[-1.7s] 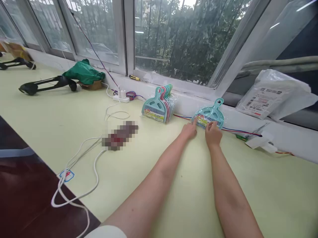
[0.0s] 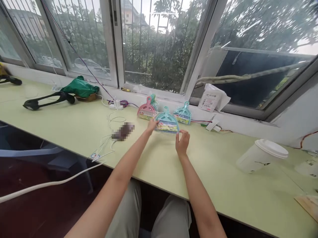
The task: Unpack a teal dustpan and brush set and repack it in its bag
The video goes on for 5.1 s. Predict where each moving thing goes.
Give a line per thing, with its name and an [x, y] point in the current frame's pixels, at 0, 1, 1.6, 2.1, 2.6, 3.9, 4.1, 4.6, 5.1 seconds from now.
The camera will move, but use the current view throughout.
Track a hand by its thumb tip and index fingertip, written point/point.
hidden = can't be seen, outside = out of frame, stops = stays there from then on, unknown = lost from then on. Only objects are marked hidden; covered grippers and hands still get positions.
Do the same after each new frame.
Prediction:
teal dustpan: [166, 122] [173, 130] [178, 131] [174, 129] hidden [164, 125] [166, 134] [169, 139] [176, 141]
teal brush with blue bristles: [166, 121] [172, 129] [177, 130] [174, 128] hidden [180, 137] [187, 142] [196, 151] [198, 150]
yellow printed label card: [166, 127] [175, 134] [180, 134] [176, 134] [204, 141] [225, 157] stops
clear plastic bag: [166, 123] [172, 131] [132, 122] [137, 124] stops
right hand: [177, 134]/[177, 134] [177, 136]/[182, 136] [182, 136]/[186, 136] [182, 133]/[182, 134] [198, 135]/[196, 137] [188, 133]/[188, 132] [194, 136]/[194, 137] [195, 145]/[196, 143] [195, 144]/[200, 139]

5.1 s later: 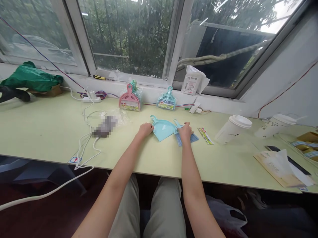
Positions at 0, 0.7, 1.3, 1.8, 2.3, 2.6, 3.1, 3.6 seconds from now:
teal dustpan: [163, 129] [171, 132] [167, 132] [169, 131] [149, 119] [146, 120] [148, 121] [149, 122]
teal brush with blue bristles: [184, 134] [171, 132] [167, 132] [166, 131] [150, 120] [146, 121] [148, 122] [149, 122]
yellow printed label card: [205, 136] [205, 136] [205, 136] [205, 136] [188, 126] [169, 133] [171, 132] [167, 132]
left hand: [152, 127]/[150, 132] [156, 128]/[162, 124] [156, 130]/[158, 131] [164, 125]/[163, 121] [144, 117]/[143, 115] [141, 116]/[139, 117] [143, 118]/[140, 119] [145, 120]/[141, 119]
right hand: [180, 129]/[184, 124] [168, 129]/[168, 123] [161, 129]/[161, 125] [170, 123]/[170, 120] [179, 128]/[182, 124] [168, 127]/[171, 124] [174, 129]/[177, 124] [170, 128]/[171, 126]

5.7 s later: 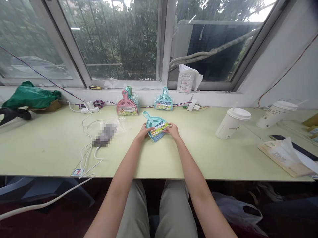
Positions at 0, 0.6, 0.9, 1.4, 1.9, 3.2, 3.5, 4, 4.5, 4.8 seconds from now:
teal dustpan: [155, 125] [156, 123] [157, 122] [161, 123] [164, 123] [158, 123] [156, 121] [159, 118] [161, 116] [156, 120]
teal brush with blue bristles: [155, 124] [156, 121] [157, 121] [160, 121] [164, 122] [157, 121] [155, 120] [159, 117] [160, 114] [156, 118]
yellow printed label card: [160, 129] [161, 123] [162, 123] [165, 124] [168, 123] [161, 123] [160, 122] [163, 121] [164, 119] [159, 122]
clear plastic bag: [118, 124] [118, 124] [118, 124] [118, 127] [137, 126] [145, 115] [144, 111] [149, 114] [153, 113] [149, 116]
right hand: [166, 127]/[166, 124] [160, 125]/[163, 122] [162, 125]/[164, 122] [165, 125]/[166, 123] [169, 125]/[170, 123] [161, 126]/[162, 123] [161, 125]/[163, 123] [162, 124]/[165, 122] [162, 123]/[165, 120] [158, 125]/[160, 122]

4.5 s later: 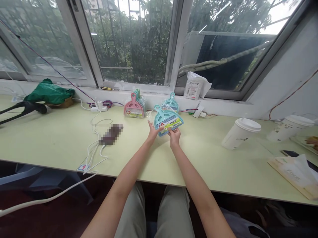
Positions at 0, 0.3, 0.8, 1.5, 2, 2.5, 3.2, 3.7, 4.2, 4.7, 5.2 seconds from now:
teal dustpan: [167, 120] [162, 124] [162, 126] [162, 127] [163, 127] [158, 128] [158, 129] [166, 123] [170, 119] [170, 120] [167, 120]
teal brush with blue bristles: [166, 118] [162, 122] [162, 124] [162, 125] [162, 124] [157, 124] [156, 125] [165, 121] [170, 118] [170, 118] [166, 119]
yellow printed label card: [170, 124] [165, 126] [165, 128] [166, 128] [167, 128] [163, 126] [164, 127] [169, 125] [172, 124] [172, 124] [169, 125]
clear plastic bag: [160, 116] [156, 119] [154, 121] [155, 123] [154, 123] [151, 126] [150, 128] [160, 121] [167, 120] stops
right hand: [168, 127]/[171, 124] [164, 129]/[166, 126] [163, 130]/[165, 128] [163, 130]/[166, 128] [164, 130]/[166, 128] [161, 132]/[163, 129] [161, 131]/[163, 128] [168, 128]/[170, 125] [171, 126]/[173, 124] [171, 126]/[173, 123] [169, 127]/[171, 124]

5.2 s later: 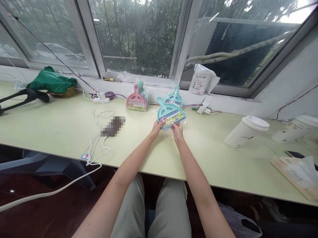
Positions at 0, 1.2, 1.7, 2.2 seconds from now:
teal dustpan: [170, 114] [164, 122] [168, 122] [172, 119]
teal brush with blue bristles: [169, 113] [164, 121] [168, 121] [172, 117]
yellow printed label card: [172, 120] [164, 126] [168, 127] [172, 124]
clear plastic bag: [170, 116] [164, 123] [168, 123] [172, 119]
left hand: [165, 121]/[165, 119] [159, 125]/[160, 124] [165, 126]/[164, 122] [166, 126]/[167, 125]
right hand: [172, 122]/[174, 119] [175, 124]/[174, 124] [178, 126]/[181, 120] [181, 125]/[184, 122]

